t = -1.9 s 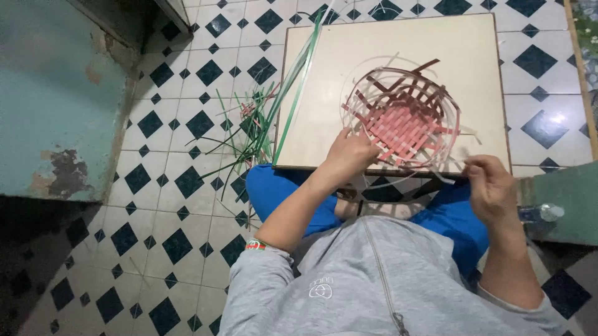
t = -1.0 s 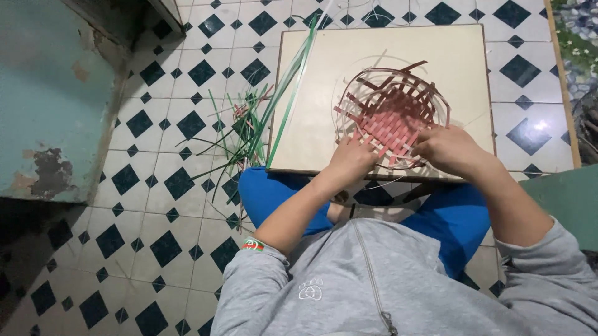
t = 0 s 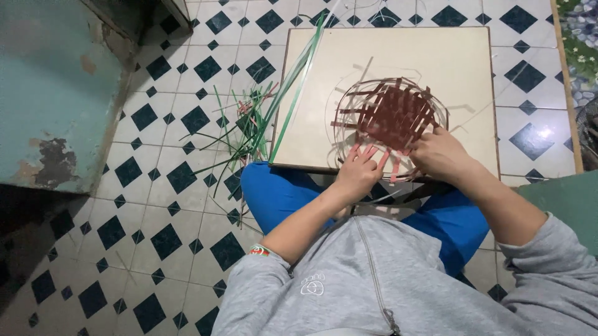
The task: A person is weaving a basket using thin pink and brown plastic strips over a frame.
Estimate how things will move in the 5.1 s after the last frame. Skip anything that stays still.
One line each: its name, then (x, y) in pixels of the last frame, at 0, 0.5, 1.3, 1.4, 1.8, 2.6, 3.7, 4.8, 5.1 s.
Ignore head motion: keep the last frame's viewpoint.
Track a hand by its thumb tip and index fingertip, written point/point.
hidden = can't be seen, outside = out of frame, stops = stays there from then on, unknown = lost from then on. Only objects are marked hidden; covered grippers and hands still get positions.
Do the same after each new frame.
pink and brown woven basket: (392, 123) (394, 114) (380, 112) (382, 103) (378, 138) (383, 127) (392, 135) (396, 131) (397, 131)
long translucent white plastic strip: (472, 114) (490, 117) (493, 160) (493, 159) (525, 73) (484, 90) (492, 109) (488, 107) (488, 106)
left hand: (379, 167)/(389, 157) (359, 149)/(368, 148) (363, 148)/(319, 133) (353, 136)/(316, 108) (337, 107)/(327, 56) (340, 93)/(343, 88) (362, 98)/(363, 88) (364, 104)/(376, 77) (366, 104)/(375, 80)
right hand: (412, 158)/(415, 161) (441, 118)/(436, 103) (420, 133)/(414, 120) (420, 138)/(415, 128) (526, 90)/(518, 79) (423, 101)/(416, 94) (418, 105)/(416, 109) (404, 102)/(403, 103) (394, 104)/(392, 106)

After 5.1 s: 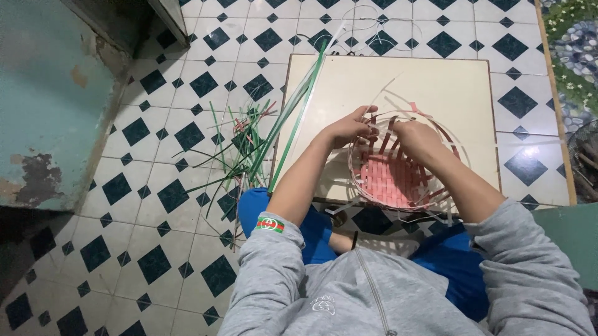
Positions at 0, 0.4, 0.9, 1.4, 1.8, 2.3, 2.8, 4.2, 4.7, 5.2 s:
long translucent white plastic strip: (497, 145) (502, 153) (498, 147) (491, 145) (445, 168) (440, 174) (438, 168) stops
left hand: (368, 135)/(378, 110) (366, 136)/(376, 111) (362, 137)/(376, 113) (367, 137)/(374, 109) (338, 152)/(337, 154) (348, 179)/(347, 172) (343, 161)/(343, 149) (345, 165)/(343, 156) stops
right hand: (398, 137)/(396, 138) (420, 149)/(422, 148) (408, 140)/(410, 139) (403, 141)/(402, 140) (392, 188)/(392, 185) (387, 202)/(376, 176) (383, 192)/(377, 176) (385, 190)/(380, 173) (385, 196)/(381, 174) (382, 195)/(379, 174)

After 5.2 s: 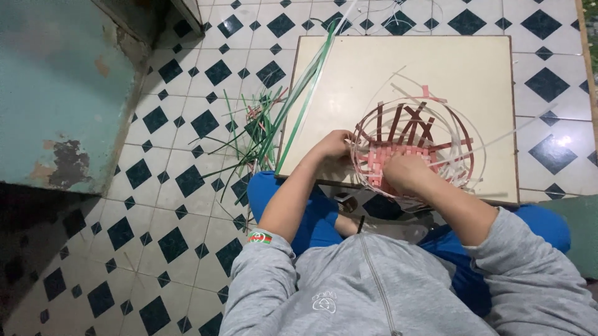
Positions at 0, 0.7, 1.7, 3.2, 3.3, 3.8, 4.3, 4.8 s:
pink and brown woven basket: (409, 151) (411, 150) (412, 150) (409, 150) (411, 149) (410, 144) (418, 144) (416, 140)
long translucent white plastic strip: (458, 156) (460, 152) (459, 153) (458, 157) (460, 156) (467, 137) (492, 108) (489, 102)
left hand: (359, 155)/(360, 147) (362, 150)/(359, 151) (363, 153)/(363, 150) (383, 192)/(351, 165) (385, 186)/(352, 157) (357, 131)/(363, 107) (376, 113)/(389, 99) (380, 108)/(388, 102)
right hand: (397, 184)/(395, 162) (395, 179)/(394, 164) (394, 175)/(396, 164) (398, 180)/(395, 170) (396, 182)/(395, 175) (405, 180)/(399, 169) (413, 127)/(417, 127) (413, 116)/(414, 119)

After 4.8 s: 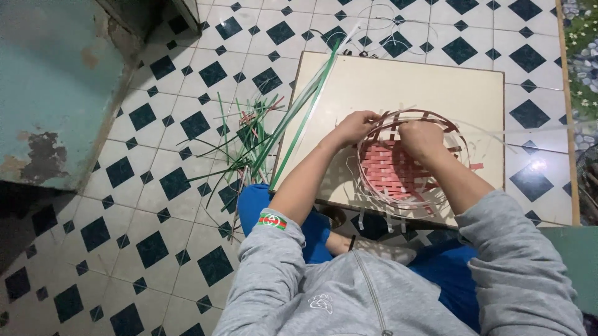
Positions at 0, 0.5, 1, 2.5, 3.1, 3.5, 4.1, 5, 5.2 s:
pink and brown woven basket: (409, 160) (408, 161) (417, 171) (414, 166) (405, 167) (405, 175) (404, 172) (407, 166) (407, 164)
long translucent white plastic strip: (481, 130) (480, 135) (504, 148) (498, 156) (465, 185) (461, 189) (461, 186) (454, 201) (453, 206)
left hand: (376, 125)/(384, 120) (374, 128)/(383, 123) (352, 135)/(350, 123) (402, 186)/(398, 179) (409, 180)/(426, 156) (415, 190)/(426, 163) (417, 185)/(435, 166) (419, 189)/(424, 161) (421, 186)/(432, 158)
right hand: (407, 135)/(409, 139) (405, 135)/(404, 138) (563, 189)/(576, 175) (514, 207)/(510, 197) (467, 202)/(461, 201) (442, 180)/(443, 187) (441, 179)/(437, 185) (445, 197)/(447, 196) (441, 191)/(443, 185)

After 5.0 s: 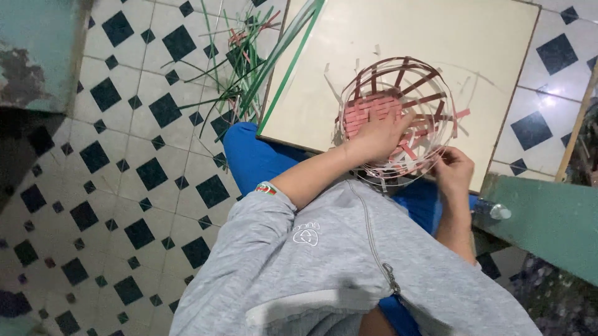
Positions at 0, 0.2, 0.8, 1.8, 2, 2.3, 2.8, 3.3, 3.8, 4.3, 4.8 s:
long translucent white plastic strip: (435, 156) (434, 160) (432, 168) (448, 157) (444, 149) (441, 146) (430, 154) (443, 150) (440, 149) (426, 147) (431, 150)
left hand: (403, 143)/(413, 113) (404, 141)/(422, 112) (407, 133)/(413, 117) (404, 107)/(406, 101) (405, 110)/(406, 105) (397, 122)/(413, 88) (402, 119)/(403, 109) (392, 115)/(410, 96) (383, 125)/(419, 91) (401, 134)/(413, 102) (397, 127)/(419, 98)
right hand: (428, 152)/(430, 150) (426, 144)/(429, 138) (427, 165)/(436, 162) (454, 155)/(460, 147) (437, 141)/(440, 138) (435, 133)/(441, 133) (415, 152)/(425, 139) (450, 152)/(453, 146) (440, 145)/(440, 145) (428, 150)/(433, 143) (432, 155)/(438, 146)

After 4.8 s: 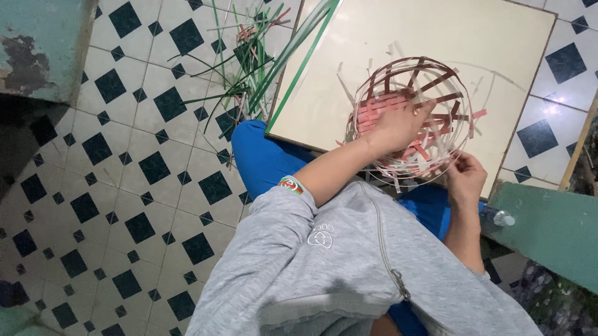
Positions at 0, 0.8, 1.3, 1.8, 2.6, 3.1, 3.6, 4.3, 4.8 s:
long translucent white plastic strip: (443, 152) (432, 187) (455, 185) (451, 184) (450, 185) (452, 187) (451, 187) (450, 194) (445, 192)
left hand: (408, 128)/(433, 100) (422, 132)/(412, 125) (420, 138)/(414, 121) (416, 138)/(430, 121) (414, 139)/(428, 122) (414, 142)/(428, 121) (413, 139)/(429, 122) (413, 149)/(426, 131) (412, 149)/(428, 132)
right hand: (444, 158)/(450, 149) (432, 216)/(428, 210) (454, 205)/(455, 196) (456, 203)/(455, 194) (456, 202)/(452, 195) (459, 207)/(455, 199) (455, 201)/(451, 195) (454, 207)/(452, 201) (447, 202)/(447, 197)

